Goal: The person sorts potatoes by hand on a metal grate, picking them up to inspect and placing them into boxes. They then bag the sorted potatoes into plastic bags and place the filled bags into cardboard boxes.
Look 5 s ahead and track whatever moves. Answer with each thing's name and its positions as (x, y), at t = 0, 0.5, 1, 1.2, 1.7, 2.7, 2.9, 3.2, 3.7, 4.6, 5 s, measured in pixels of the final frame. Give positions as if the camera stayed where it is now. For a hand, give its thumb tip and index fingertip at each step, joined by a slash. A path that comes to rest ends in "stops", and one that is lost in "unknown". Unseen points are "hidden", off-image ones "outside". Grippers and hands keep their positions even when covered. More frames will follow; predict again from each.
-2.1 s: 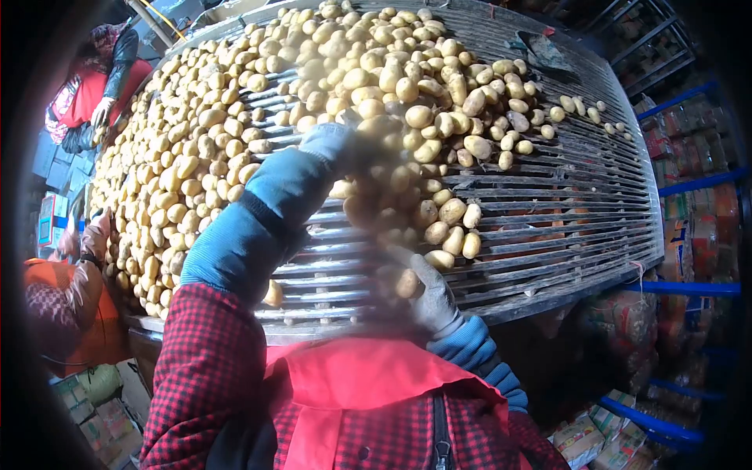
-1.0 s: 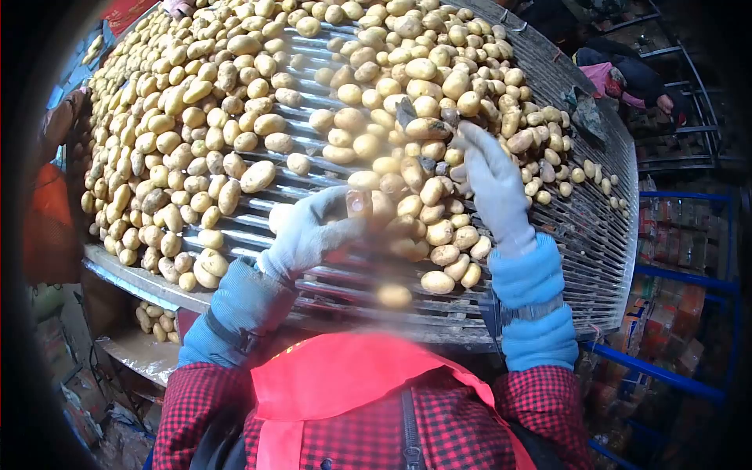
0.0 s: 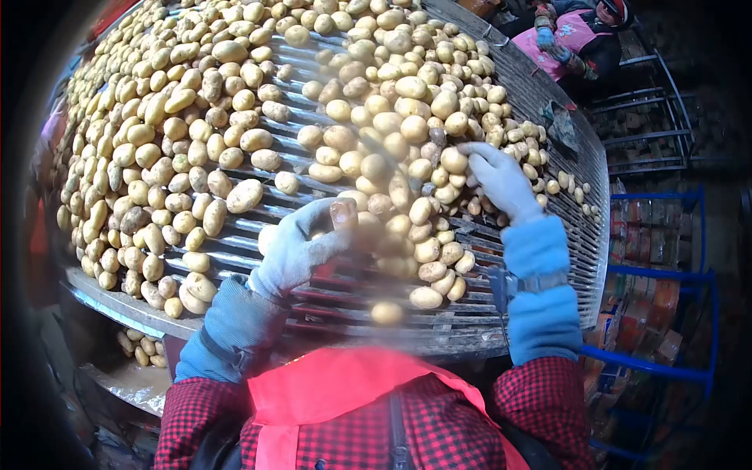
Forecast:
round yellow potato: (343, 214) (342, 213) (342, 216) (339, 218) (327, 208) (217, 235) (171, 309) (150, 404) outside hidden hidden
small blemished potato: hidden hidden hidden (446, 155) (349, 181) (328, 255) (263, 261) (132, 327) outside hidden hidden
left hand: (348, 234)/(349, 206) (347, 235)/(349, 207) (349, 235)/(350, 207) (347, 234)/(346, 206) (343, 227)/(326, 195) (190, 227)/(212, 189) (136, 303)/(150, 262) (129, 407)/(129, 380) outside (114, 414)/(108, 409) (120, 354)/(103, 334)
right hand: (474, 157)/(463, 150) (428, 151)/(436, 122) (444, 143)/(444, 127) (456, 138)/(450, 125) (351, 207)/(346, 170) (338, 238)/(319, 210) (261, 238)/(237, 213) (114, 327)/(108, 297) outside (178, 369)/(172, 349) (276, 352)/(261, 340)

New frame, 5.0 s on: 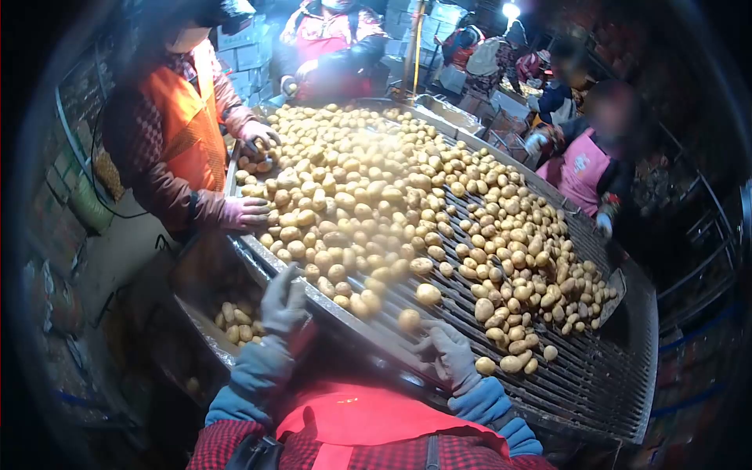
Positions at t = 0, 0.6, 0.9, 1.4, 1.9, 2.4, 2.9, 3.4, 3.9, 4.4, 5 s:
large pale potato: (484, 310) (484, 310) (484, 310) (484, 310) (484, 310) (464, 292) (441, 272) (342, 300) (187, 377) hidden hidden
left hand: (299, 285)/(292, 267) (385, 305)/(383, 283) (384, 304)/(381, 284) (379, 300)/(380, 283) (382, 299)/(383, 284) (453, 288)/(456, 260) (448, 276)/(449, 258) (344, 279)/(346, 269) (169, 368)/(175, 366) (212, 285)/(199, 277) (459, 341)/(489, 324)
right hand: (435, 329)/(422, 325) (537, 360)/(534, 350) (548, 354)/(548, 347) (524, 340)/(540, 330) (443, 333)/(449, 313) (471, 347)/(473, 332) (476, 345)/(479, 330) (457, 316)/(457, 302) (442, 320)/(439, 307) (441, 347)/(442, 325) (521, 361)/(530, 350)

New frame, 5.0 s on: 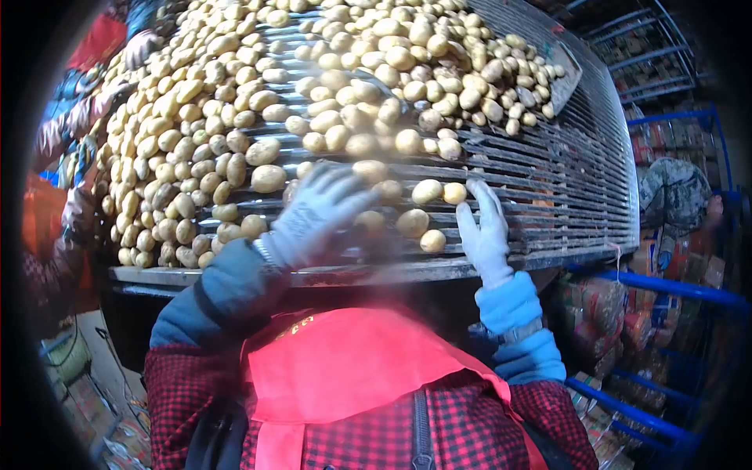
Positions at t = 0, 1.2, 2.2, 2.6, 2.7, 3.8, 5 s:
left hand: (353, 231)/(380, 190) (363, 83)/(348, 78) (456, 151)/(478, 123) unknown
right hand: (463, 206)/(471, 185) (432, 167)/(453, 137) (522, 248)/(524, 238) unknown

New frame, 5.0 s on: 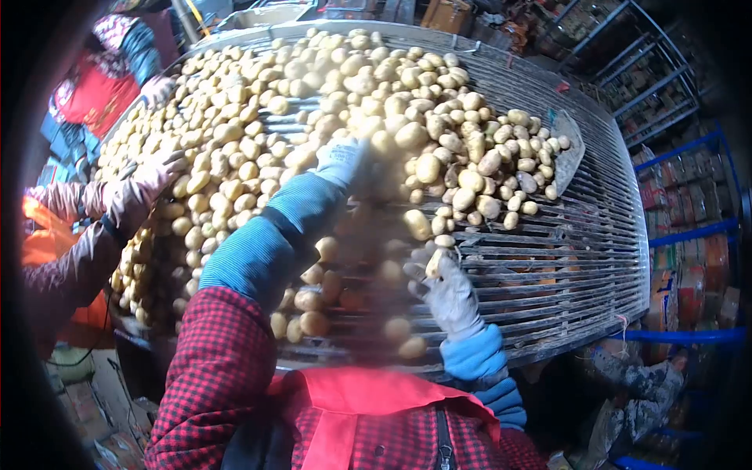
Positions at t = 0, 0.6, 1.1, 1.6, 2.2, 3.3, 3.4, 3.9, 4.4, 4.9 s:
handful of potatoes: (435, 264) (457, 244) (474, 228) hidden hidden (507, 302) (525, 280) (518, 278) (514, 271) (486, 284)
left hand: (371, 167)/(364, 150) (346, 202)/(342, 176) (327, 236)/(323, 204) (328, 245)/(318, 210) (329, 246)/(321, 210) (539, 298)/(553, 264) (552, 252)/(562, 224) (540, 203)/(540, 187) (507, 329)/(535, 316) (515, 180)/(527, 154)
right hand: (446, 256)/(429, 243) (437, 267)/(417, 259) (491, 205)/(468, 206) (442, 186)/(456, 175) (448, 182)/(456, 181) (502, 286)/(498, 267) (525, 286)/(516, 269) (528, 276)/(512, 271) (517, 282)/(502, 270) (504, 279)/(475, 272)

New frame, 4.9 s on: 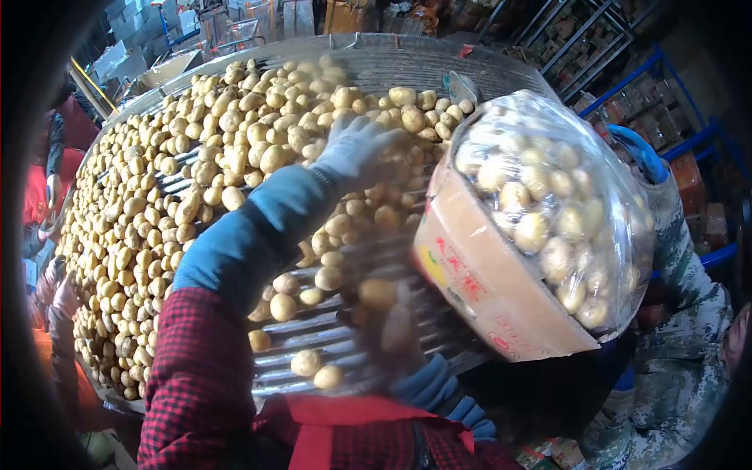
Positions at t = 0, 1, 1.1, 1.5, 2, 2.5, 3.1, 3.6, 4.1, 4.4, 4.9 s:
handful of potatoes: (378, 297) (379, 297) (390, 289) (392, 290) (389, 287) (396, 288) (389, 288) (393, 287) (383, 307) (369, 314) (317, 328)
flat grey-green scoop: (462, 89) (462, 89) (462, 89) (446, 106) (272, 54) hidden hidden hidden hidden hidden hidden
left hand: (388, 170)/(396, 135) (328, 152)/(338, 112) (385, 142)/(405, 104) (424, 125)/(438, 101) (292, 81)/(270, 67) (227, 195)/(219, 170) (173, 296)/(168, 272) (228, 340)/(222, 309) (186, 263)/(185, 246) (176, 229)/(171, 212) (175, 217)/(171, 176)
right hand: (400, 286)/(363, 287) (402, 284)/(368, 286) (398, 289)/(377, 288) (410, 281)/(393, 278) (410, 280)/(383, 275) (423, 268)/(382, 274) (413, 264)/(370, 280) (420, 267)/(380, 272) (414, 292)/(371, 287) (402, 300)/(358, 298) (349, 317)/(303, 310)

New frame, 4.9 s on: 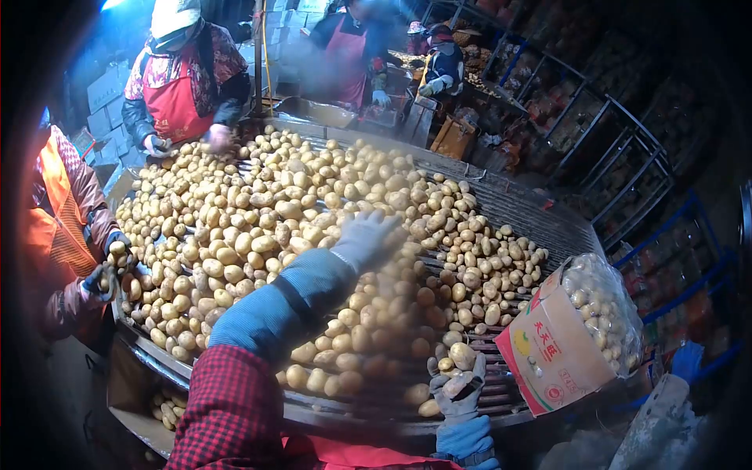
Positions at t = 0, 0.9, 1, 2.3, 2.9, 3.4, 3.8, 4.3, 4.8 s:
handful of potatoes: (459, 360) (482, 374) (481, 371) (325, 386) outside hidden hidden hidden hidden
left hand: (397, 250)/(401, 221) (456, 220)/(448, 188) (454, 224)/(447, 195) (326, 426)/(316, 409) outside outside outside/(289, 462) (328, 417)/(333, 395) (312, 389)/(314, 360)
right hand: (484, 355)/(457, 345) (494, 373)/(481, 363) (496, 372)/(478, 364) (335, 368)/(306, 375) outside outside (292, 436)/(282, 429) (431, 407)/(442, 385) (352, 385)/(352, 357)

